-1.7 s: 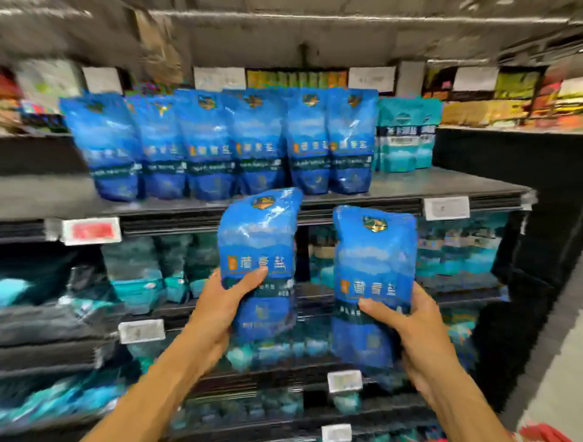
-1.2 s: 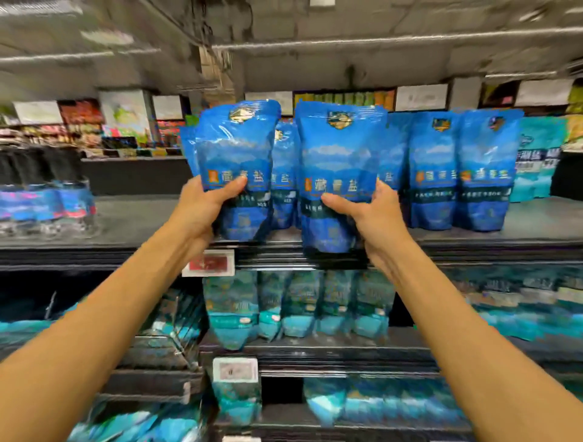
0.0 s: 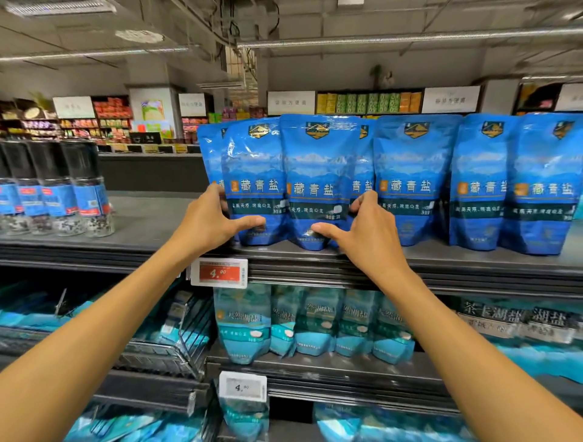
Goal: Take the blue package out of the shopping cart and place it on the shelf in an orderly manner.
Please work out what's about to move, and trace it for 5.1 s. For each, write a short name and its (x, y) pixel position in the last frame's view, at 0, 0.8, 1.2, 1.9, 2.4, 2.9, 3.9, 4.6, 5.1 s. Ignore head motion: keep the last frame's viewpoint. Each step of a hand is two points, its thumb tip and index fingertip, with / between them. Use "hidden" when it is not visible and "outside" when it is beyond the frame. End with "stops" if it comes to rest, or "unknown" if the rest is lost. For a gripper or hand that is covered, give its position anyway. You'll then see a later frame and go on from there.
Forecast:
blue salt pouch: (318, 180) (302, 176) stops
left hand: (264, 218)/(236, 196) (465, 366)/(470, 381) outside unknown
right hand: (312, 224)/(353, 212) outside outside unknown

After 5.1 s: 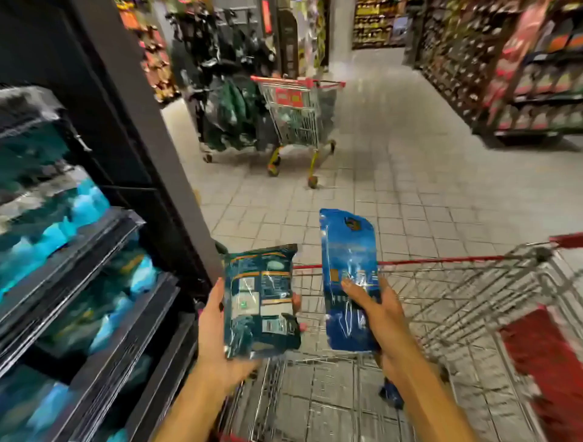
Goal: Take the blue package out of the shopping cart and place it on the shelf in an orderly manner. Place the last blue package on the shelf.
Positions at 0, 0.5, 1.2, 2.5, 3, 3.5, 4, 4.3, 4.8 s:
blue salt pouch with dark top and back: (261, 302) outside hidden hidden hidden hidden hidden hidden hidden
blue salt pouch: (351, 279) (48, 370) hidden hidden hidden hidden hidden hidden hidden
left hand: (238, 276)/(270, 277) outside unknown
right hand: (345, 286)/(349, 268) (7, 418)/(43, 351) unknown

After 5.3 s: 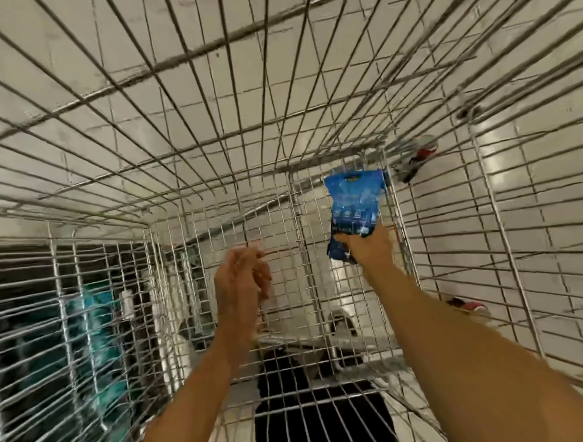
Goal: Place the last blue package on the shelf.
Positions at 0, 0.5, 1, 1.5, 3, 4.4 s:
blue salt pouch: (353, 214) (370, 256) hidden hidden hidden hidden
left hand: (253, 247)/(265, 255) (186, 237)/(205, 248) unknown
right hand: (335, 237)/(350, 225) (347, 286)/(365, 251) unknown

